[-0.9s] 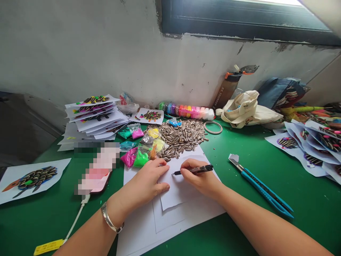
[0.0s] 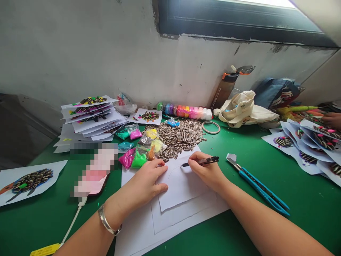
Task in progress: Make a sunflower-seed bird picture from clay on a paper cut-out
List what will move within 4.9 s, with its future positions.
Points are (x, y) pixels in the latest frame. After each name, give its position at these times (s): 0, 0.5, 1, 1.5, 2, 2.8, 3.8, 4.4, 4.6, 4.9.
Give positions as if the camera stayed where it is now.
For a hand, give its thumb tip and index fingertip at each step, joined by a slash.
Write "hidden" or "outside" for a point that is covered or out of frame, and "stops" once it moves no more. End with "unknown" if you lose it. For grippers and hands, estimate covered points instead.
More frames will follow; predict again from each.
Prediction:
black pen: (200, 162) (205, 159) (209, 159) (209, 160) (200, 179) (207, 173) (213, 163) (203, 181) (197, 184) (193, 185)
right hand: (191, 162)/(191, 167) (197, 161)/(198, 165) (202, 161)/(203, 166) (198, 161)/(198, 165) (189, 179)/(188, 183) (198, 174)/(199, 180) (204, 164)/(205, 169) (191, 180)/(190, 182) (184, 183)/(182, 183) (181, 185)/(178, 183)

